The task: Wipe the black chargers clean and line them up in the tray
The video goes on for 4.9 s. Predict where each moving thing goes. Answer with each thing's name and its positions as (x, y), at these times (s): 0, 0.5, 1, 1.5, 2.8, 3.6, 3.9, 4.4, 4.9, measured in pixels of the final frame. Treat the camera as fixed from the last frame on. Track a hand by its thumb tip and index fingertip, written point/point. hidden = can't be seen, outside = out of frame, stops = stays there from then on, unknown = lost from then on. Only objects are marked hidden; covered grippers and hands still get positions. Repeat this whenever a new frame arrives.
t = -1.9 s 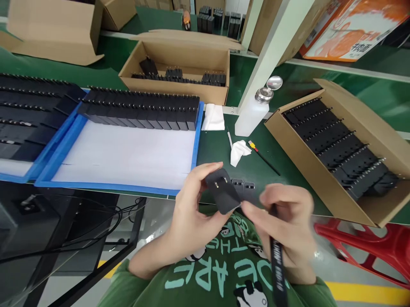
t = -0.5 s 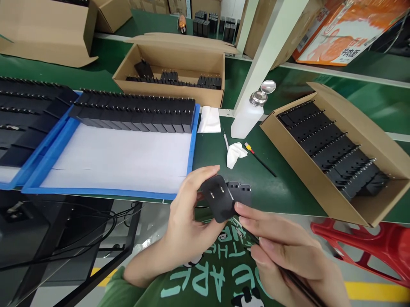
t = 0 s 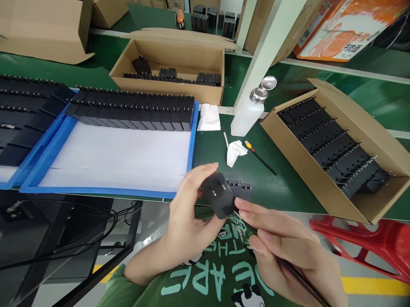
black charger: (218, 194) (218, 195) (217, 194) (216, 194) (213, 196) stops
black tweezers: (282, 259) (283, 259) (283, 260) hidden (283, 261) (281, 263) (282, 266) (284, 269) (324, 252)
left hand: (221, 202)/(217, 170) (220, 202)/(218, 170) (219, 201)/(215, 169) (217, 201)/(213, 169) (215, 202)/(211, 171) (214, 203)/(208, 171) (214, 204)/(208, 172) (214, 204)/(207, 172) (226, 209)/(217, 173)

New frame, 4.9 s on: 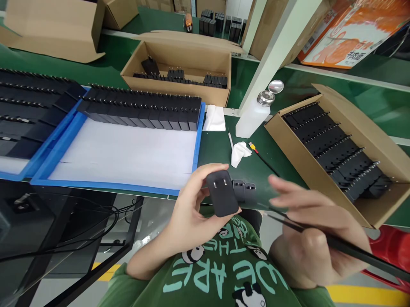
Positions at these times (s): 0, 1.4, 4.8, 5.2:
black charger: (222, 193) (245, 204) (222, 199) (221, 199)
black tweezers: (333, 243) (290, 230) hidden hidden
left hand: (234, 205)/(227, 169) (240, 223)/(257, 176) (255, 228)/(225, 182) (253, 224)/(224, 181)
right hand: (297, 222)/(285, 212) (240, 233)/(248, 177) unknown

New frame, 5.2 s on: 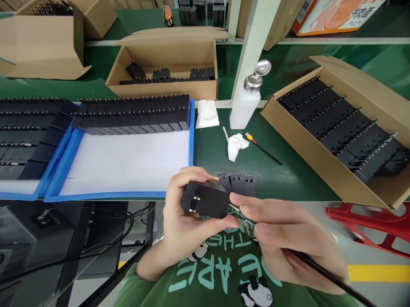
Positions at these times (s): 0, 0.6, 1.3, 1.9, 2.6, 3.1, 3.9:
black charger: (206, 201) (206, 200) (203, 203) (208, 209) (204, 207) (204, 204) (202, 204)
black tweezers: hidden (301, 253) (310, 253) (290, 224) (281, 195) (326, 228) (295, 262)
left hand: (241, 223)/(206, 182) (242, 223)/(206, 182) (236, 226)/(201, 184) (245, 236)/(209, 189) (240, 237)/(204, 186) (243, 233)/(203, 183) (235, 228)/(201, 184)

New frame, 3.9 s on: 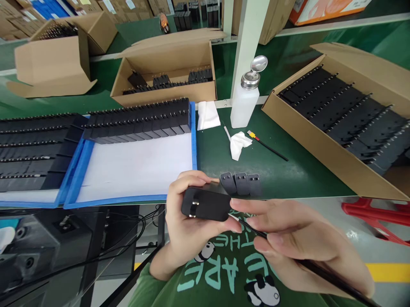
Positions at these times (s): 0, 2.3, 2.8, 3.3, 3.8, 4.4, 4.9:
black tweezers: (301, 260) hidden hidden (302, 253) (274, 214) (270, 198) (270, 196)
left hand: (240, 228)/(203, 185) (239, 225)/(201, 185) (239, 225)/(202, 184) (240, 226)/(203, 184) (240, 241)/(208, 187) (242, 231)/(211, 184) (241, 224)/(210, 185)

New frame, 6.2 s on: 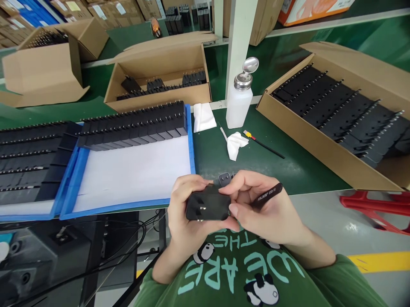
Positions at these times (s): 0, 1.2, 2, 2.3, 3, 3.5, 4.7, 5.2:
black charger: (208, 204) (209, 204) (218, 204) (222, 200) (234, 198) (262, 193) (286, 214) (283, 215)
black tweezers: (264, 197) (264, 199) (273, 194) (268, 202) (270, 158) stops
left hand: (235, 221)/(203, 187) (238, 223)/(205, 187) (247, 241)/(216, 188) (245, 240)/(222, 187) (258, 236)/(239, 185) (286, 215)/(276, 176) (295, 249)/(310, 198) (271, 250)/(302, 197)
right hand: (225, 210)/(225, 198) (227, 208)/(226, 199) (235, 199)/(233, 185) (232, 204)/(233, 201) (266, 189)/(264, 155) (265, 205)/(272, 172) (281, 214)/(312, 196) (273, 219)/(297, 192)

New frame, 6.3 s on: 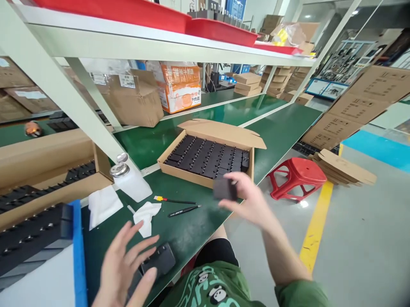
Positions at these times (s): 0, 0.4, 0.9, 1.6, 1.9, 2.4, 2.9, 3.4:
black charger: (225, 189) (248, 172) hidden hidden hidden hidden hidden hidden
pair of black chargers: (151, 267) (151, 267) (143, 277) outside outside outside outside (146, 271)
black charger: (166, 258) (166, 258) (170, 258) (153, 277) (155, 282) (155, 289) (159, 280) (222, 195)
left hand: (143, 244)/(131, 220) (96, 302)/(72, 273) (155, 289)/(142, 257) outside/(107, 271) outside/(108, 275) outside/(108, 284) outside/(117, 272) (154, 274)/(147, 256)
right hand: (219, 202)/(224, 177) (235, 175)/(248, 171) (165, 285)/(152, 248) outside/(137, 259) outside/(137, 265) (151, 306)/(133, 270) outside/(145, 259) (212, 209)/(219, 183)

